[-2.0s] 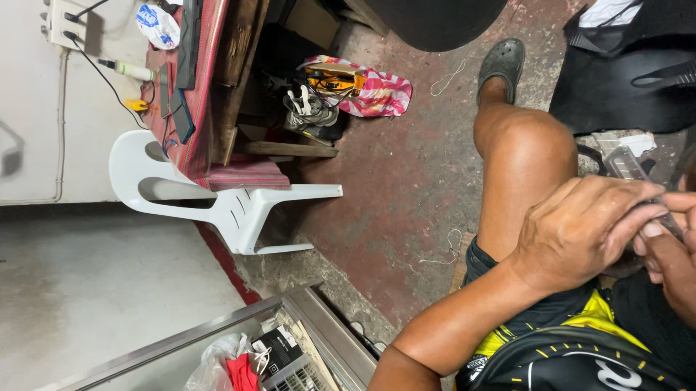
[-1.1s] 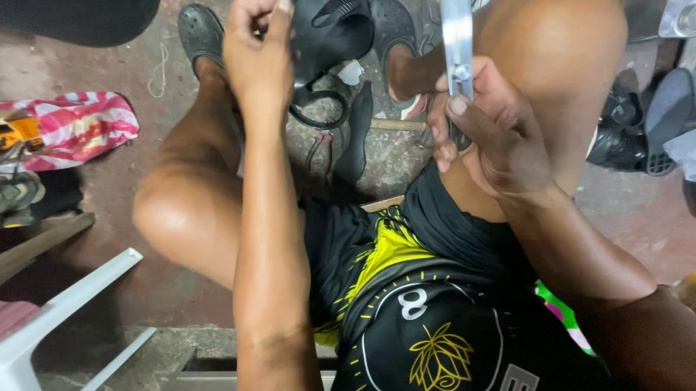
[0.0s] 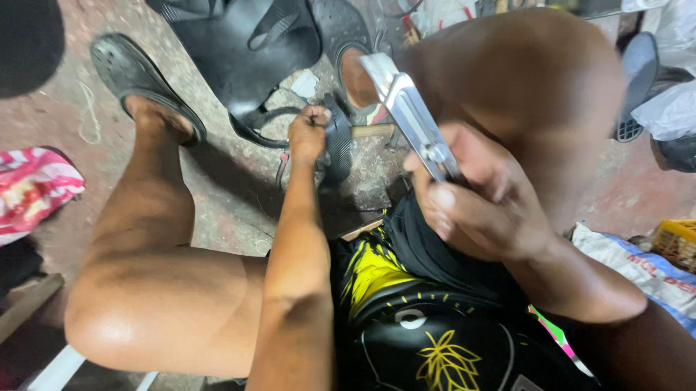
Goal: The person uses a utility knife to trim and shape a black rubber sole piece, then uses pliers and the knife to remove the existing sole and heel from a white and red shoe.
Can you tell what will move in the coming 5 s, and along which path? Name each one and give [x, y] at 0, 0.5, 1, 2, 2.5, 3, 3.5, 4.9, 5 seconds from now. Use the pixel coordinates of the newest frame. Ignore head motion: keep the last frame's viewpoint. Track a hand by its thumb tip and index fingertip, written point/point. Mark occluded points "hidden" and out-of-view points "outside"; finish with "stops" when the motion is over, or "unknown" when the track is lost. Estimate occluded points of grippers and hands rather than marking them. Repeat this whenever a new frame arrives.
silver utility knife: [418, 126] [413, 168] [366, 233] [466, 175] [431, 157] [388, 173] [464, 233] [509, 241] [525, 278]
black rubber sole piece: [336, 143] [324, 315] outside [389, 368] [374, 334] [345, 348] outside outside outside
left hand: [328, 111]/[322, 111] [268, 212]/[279, 211] [270, 330]/[285, 312] [358, 282]/[322, 267] [377, 281]/[325, 260] [295, 251]/[298, 235] [315, 268]/[310, 256] [357, 247]/[347, 249] [329, 292]/[319, 287]
right hand: [436, 195]/[419, 168] [382, 241]/[391, 203] [347, 302]/[363, 267] [427, 248]/[421, 213] [386, 235]/[409, 194] [360, 256]/[368, 201] [486, 244]/[467, 226] [590, 241]/[510, 206] [515, 312]/[495, 296]

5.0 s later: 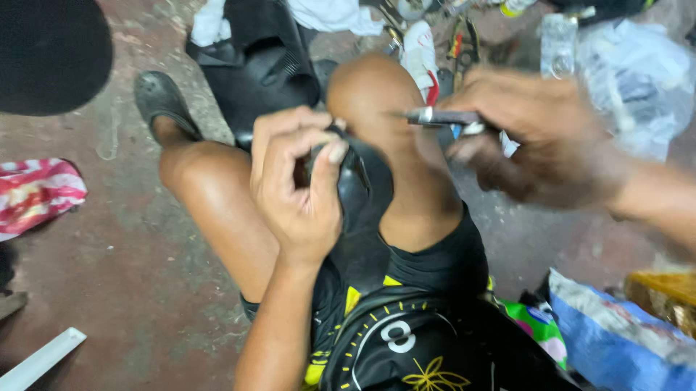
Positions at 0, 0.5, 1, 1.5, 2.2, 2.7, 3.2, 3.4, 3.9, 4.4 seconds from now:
silver utility knife: [448, 117] [307, 169] [274, 157] [266, 166] [294, 131] [363, 56] [408, 59] [423, 92] [418, 153] [429, 151]
black rubber sole piece: [363, 212] [253, 220] [234, 223] [265, 228] [240, 180] [294, 127] [308, 94] [317, 112] [318, 108] [318, 105]
left hand: [335, 139]/[328, 143] [233, 257]/[222, 256] [255, 231]/[166, 226] [212, 235]/[207, 230] [222, 215]/[230, 205] [317, 171]/[319, 149] [363, 156]/[357, 151] [359, 164]/[357, 160] [361, 161]/[357, 162] [368, 158]/[359, 161]
right hand: [447, 152]/[432, 128] [294, 213]/[293, 198] [269, 211]/[271, 198] [275, 216]/[273, 196] [279, 186]/[285, 170] [340, 125]/[351, 108] [382, 111]/[384, 103] [435, 121]/[422, 109] [447, 179]/[434, 143] [458, 172]/[414, 143]

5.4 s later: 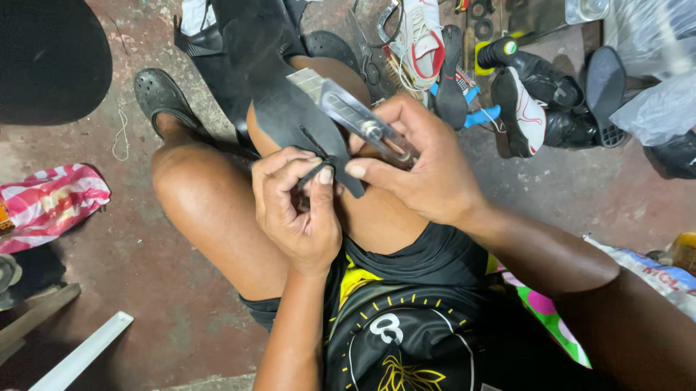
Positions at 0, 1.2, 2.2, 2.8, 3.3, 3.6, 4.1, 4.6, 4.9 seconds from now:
silver utility knife: [353, 116] [348, 85] [394, 144] [403, 145] [346, 100] [322, 91] [330, 103] [338, 105] [402, 150]
black rubber sole piece: [296, 119] [288, 113] [288, 116] [292, 114] [288, 113] [301, 144] [309, 149] [296, 153] [298, 150]
left hand: [324, 168]/[314, 164] [338, 157]/[317, 151] [341, 151]/[328, 152] [337, 148]/[321, 149] [310, 149]/[308, 140] [295, 165]/[298, 157] [332, 162]/[317, 160] [338, 162]/[321, 164] [337, 164]/[322, 166]
right hand: [357, 167]/[372, 134] [359, 138]/[368, 104] [419, 164]/[403, 129] [416, 168]/[416, 131] [350, 152]/[362, 118] [337, 148]/[342, 117] [351, 145]/[348, 110] [353, 142]/[358, 110] [421, 170]/[430, 142]

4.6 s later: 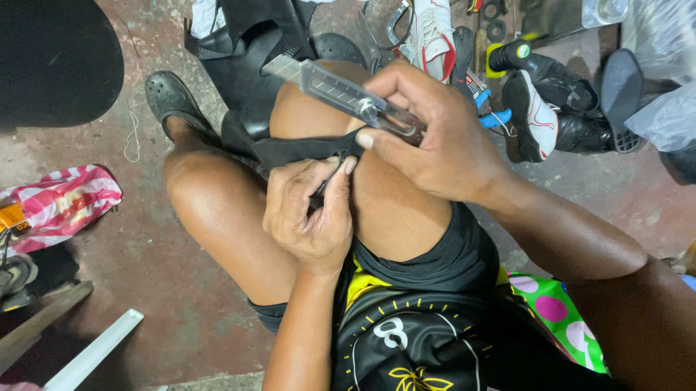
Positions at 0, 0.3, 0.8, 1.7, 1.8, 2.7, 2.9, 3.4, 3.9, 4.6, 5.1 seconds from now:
silver utility knife: [348, 100] [413, 145] [417, 150] [416, 149] [410, 148] [412, 142] [382, 88] [315, 84] [324, 94] [406, 133] [409, 142]
black rubber sole piece: [304, 149] [307, 146] [301, 143] [301, 142] [302, 143] [300, 140] [324, 134] [317, 137] [321, 141] [322, 138] [328, 134]
left hand: [347, 158]/[330, 160] [347, 159]/[331, 162] [353, 157]/[337, 159] [357, 157]/[342, 162] [356, 155]/[342, 162] [348, 153]/[335, 157] [338, 156]/[331, 152] [322, 164]/[313, 153] [340, 165]/[324, 154] [344, 153]/[332, 155] [350, 156]/[337, 159]
right hand: [362, 137]/[368, 105] [432, 166]/[442, 138] [442, 167]/[445, 139] [445, 166]/[428, 137] [447, 165]/[432, 137] [443, 160]/[444, 128] [394, 140]/[406, 107] [337, 132]/[335, 100] [347, 138]/[349, 102] [428, 153]/[437, 122] [437, 167]/[433, 141]

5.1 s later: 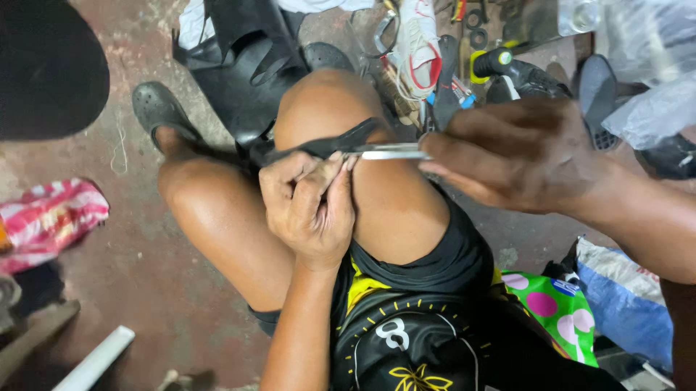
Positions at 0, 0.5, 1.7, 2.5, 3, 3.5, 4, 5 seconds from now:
silver utility knife: [405, 152] [399, 167] [379, 135] [382, 143] [377, 142] [350, 137] [357, 139] [355, 134]
black rubber sole piece: [324, 146] [322, 167] [299, 147] [306, 164] [306, 158] [285, 155] [284, 155] [280, 152]
left hand: [346, 167]/[334, 170] [352, 182]/[342, 196] [339, 165]/[328, 166] [345, 170]/[334, 175] [343, 164]/[334, 173] [325, 155]/[318, 167] [325, 154]/[315, 159] [321, 149]/[312, 158]
right hand: [432, 176]/[428, 152] [451, 195]/[416, 160] [419, 156]/[377, 124] [425, 152]/[393, 127] [413, 150]/[379, 129] [384, 143]/[337, 126] [399, 147]/[368, 128] [386, 141]/[348, 117]

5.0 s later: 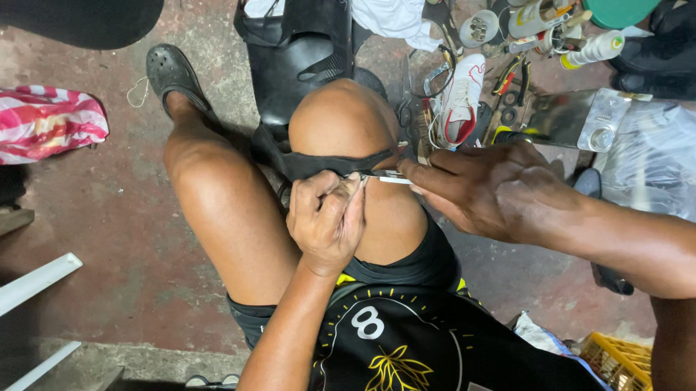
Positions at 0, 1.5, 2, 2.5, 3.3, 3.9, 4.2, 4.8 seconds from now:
silver utility knife: [400, 179] [309, 111] [234, 152] [249, 135] [280, 87] [352, 168] [346, 165] [351, 163]
black rubber sole piece: [324, 164] [298, 175] [260, 208] [271, 191] [289, 151] [298, 148] [300, 144] [302, 138]
left hand: [360, 176]/[352, 183] [290, 204]/[290, 191] [261, 230]/[257, 219] [272, 207]/[258, 210] [296, 162]/[279, 161] [303, 167]/[289, 165] [303, 165]/[291, 161] [303, 163]/[293, 159]
right hand: [424, 197]/[401, 163] [317, 159]/[299, 138] [258, 190]/[230, 165] [272, 172]/[249, 149] [292, 129]/[275, 107] [370, 187]/[359, 157] [368, 185]/[354, 152] [374, 183]/[358, 152]

